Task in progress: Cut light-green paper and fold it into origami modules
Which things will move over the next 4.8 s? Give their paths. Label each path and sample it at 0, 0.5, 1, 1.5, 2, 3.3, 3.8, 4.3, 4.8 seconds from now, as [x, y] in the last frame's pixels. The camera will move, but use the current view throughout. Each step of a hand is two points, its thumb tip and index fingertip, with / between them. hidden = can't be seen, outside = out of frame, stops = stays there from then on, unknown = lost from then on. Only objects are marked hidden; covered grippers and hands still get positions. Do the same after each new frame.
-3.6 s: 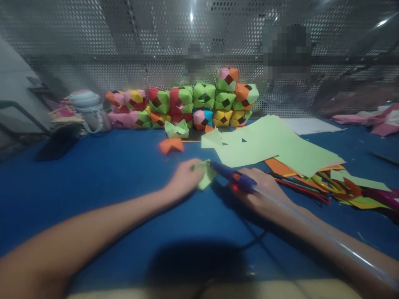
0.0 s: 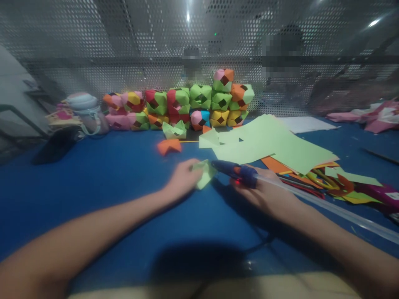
blue hot glue gun: [239, 174] [235, 160] [231, 161] [226, 162] stops
light-green origami module: [203, 174] [202, 172] [211, 185] [217, 194] [217, 195] [217, 199] [220, 199] [222, 200] [218, 192]
left hand: [202, 172]/[205, 171] [202, 172]/[204, 169] [215, 183]/[210, 179] [221, 190]/[218, 189] [213, 184]/[212, 186] [214, 186]/[212, 190] [215, 185]/[215, 191] [213, 192]/[211, 192] [214, 189]/[212, 184]
right hand: [233, 182]/[234, 186] [228, 166]/[221, 165] unknown

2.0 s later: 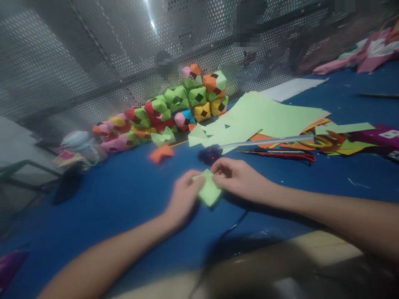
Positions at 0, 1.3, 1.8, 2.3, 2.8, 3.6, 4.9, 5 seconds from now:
light-green origami module: [209, 188] [211, 191] [213, 190] [215, 191] [210, 185] [205, 181] [223, 203] [227, 218]
left hand: [205, 179]/[205, 180] [206, 181]/[205, 184] [206, 179]/[208, 184] [206, 185]/[204, 186] [206, 183]/[203, 179] [203, 177]/[200, 174] [219, 201]/[222, 198] [220, 215]/[226, 212]
right hand: [216, 178]/[213, 178] [214, 179]/[212, 181] [216, 177]/[214, 182] [214, 176]/[213, 182] [217, 177]/[217, 183] [215, 177]/[219, 184] [215, 165]/[221, 168] [211, 168]/[224, 170]

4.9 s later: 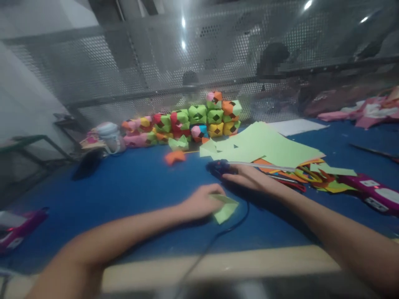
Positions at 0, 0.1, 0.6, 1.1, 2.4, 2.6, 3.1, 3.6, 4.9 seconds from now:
blue hot glue gun: [219, 169] [217, 170] [139, 159] [122, 174] [124, 169] stops
light-green origami module: [224, 208] [226, 219] [149, 248] [88, 236] [203, 171] [202, 172] [200, 174] [199, 170] [194, 161]
left hand: [221, 205]/[224, 203] [221, 216]/[226, 215] [148, 241]/[154, 239] [91, 231]/[95, 234] [202, 171]/[204, 170] [202, 165]/[202, 165] [201, 166]/[201, 170] [197, 163]/[197, 165] [199, 166]/[195, 158]
right hand: [222, 176]/[226, 179] [219, 177]/[229, 181] [134, 166]/[146, 170] [114, 179]/[119, 180] [204, 164]/[207, 172] [204, 166]/[206, 173] [203, 167]/[205, 174] [210, 173]/[215, 165] [208, 171]/[212, 176]

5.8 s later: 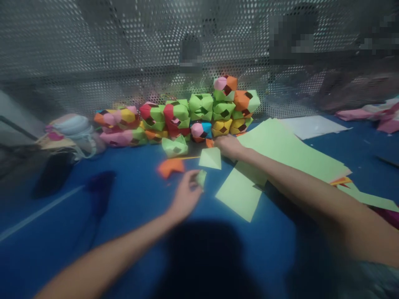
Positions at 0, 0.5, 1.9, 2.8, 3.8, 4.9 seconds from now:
light-green origami module: [201, 178] [202, 179] [208, 182] [196, 170] [196, 162] [196, 166]
light-green rectangular paper sheet: [242, 191] [242, 191] [242, 191] [242, 191] [242, 191] [235, 201]
red and black utility knife: hidden hidden hidden hidden [298, 185] [309, 193]
left hand: [202, 187]/[201, 172] [202, 188]/[202, 173] [208, 193]/[209, 177] [191, 172]/[191, 167] [195, 175]/[196, 168] [211, 202]/[217, 199]
right hand: [220, 147]/[217, 148] [210, 140]/[214, 142] [227, 163]/[224, 157] [222, 161]/[217, 155] [285, 178]/[275, 174] unknown

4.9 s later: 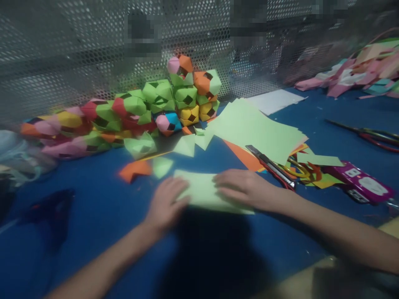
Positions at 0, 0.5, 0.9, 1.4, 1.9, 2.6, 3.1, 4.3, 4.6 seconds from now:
light-green rectangular paper sheet: [211, 192] [228, 210] [223, 202] [207, 204] [203, 189] [204, 193] [204, 181] stops
left hand: [185, 200]/[191, 195] [194, 208]/[197, 200] [184, 189]/[182, 175] [178, 182]/[176, 169] [190, 201]/[190, 200] [201, 215]/[197, 211] [184, 203]/[187, 199] [189, 200]/[189, 197] [188, 200]/[189, 198]

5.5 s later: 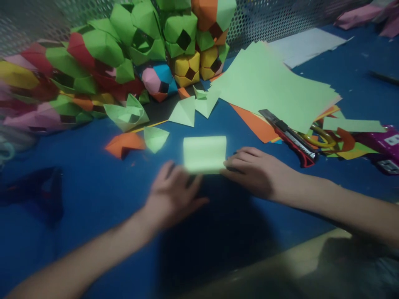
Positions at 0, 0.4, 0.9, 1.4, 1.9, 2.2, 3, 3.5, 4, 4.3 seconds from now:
light-green rectangular paper sheet: [204, 154] [204, 155] [203, 156] [200, 157] [205, 157] [203, 157] [201, 162] [203, 155] stops
left hand: [204, 198]/[201, 176] [223, 197]/[207, 181] [235, 204]/[214, 173] [239, 206]/[216, 179] [238, 208]/[215, 176] [237, 209]/[216, 177] [235, 203]/[215, 179] [226, 202]/[214, 176] [225, 202]/[212, 175] [231, 210]/[214, 178]
right hand: [227, 175]/[226, 177] [228, 174]/[227, 177] [226, 168]/[217, 174] [200, 155]/[185, 163] [212, 135]/[198, 138] [213, 133]/[198, 134] [197, 162]/[182, 145] [230, 158]/[214, 158] [232, 163]/[218, 166] [232, 163]/[217, 166]

